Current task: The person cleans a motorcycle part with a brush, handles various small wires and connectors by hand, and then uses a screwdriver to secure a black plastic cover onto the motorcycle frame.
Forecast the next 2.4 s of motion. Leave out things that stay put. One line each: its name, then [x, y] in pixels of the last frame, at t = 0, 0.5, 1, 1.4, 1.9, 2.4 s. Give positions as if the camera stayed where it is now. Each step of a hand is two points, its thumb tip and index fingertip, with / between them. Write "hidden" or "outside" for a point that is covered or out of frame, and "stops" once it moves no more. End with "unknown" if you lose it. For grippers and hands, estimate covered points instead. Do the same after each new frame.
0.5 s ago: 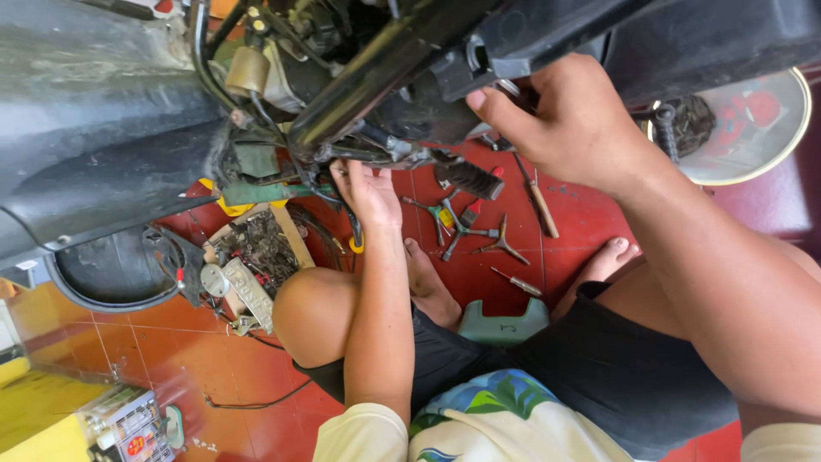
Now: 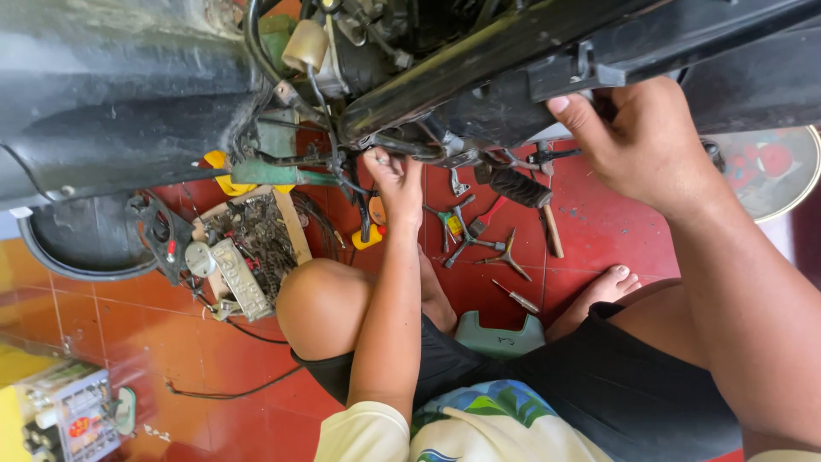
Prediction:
small silver metal piece: [567, 109] [553, 122] [562, 127] [528, 147] [540, 119] [553, 146]
left hand: [412, 151]/[391, 157] [423, 148]/[393, 152] [417, 148]/[391, 155] [423, 145]/[392, 156] [432, 140]/[400, 153] [434, 139]/[400, 155]
right hand: [558, 100]/[624, 141] [531, 131]/[578, 136] [535, 136]/[583, 138] [503, 153]/[517, 147] [522, 129]/[539, 142] [532, 151]/[537, 157]

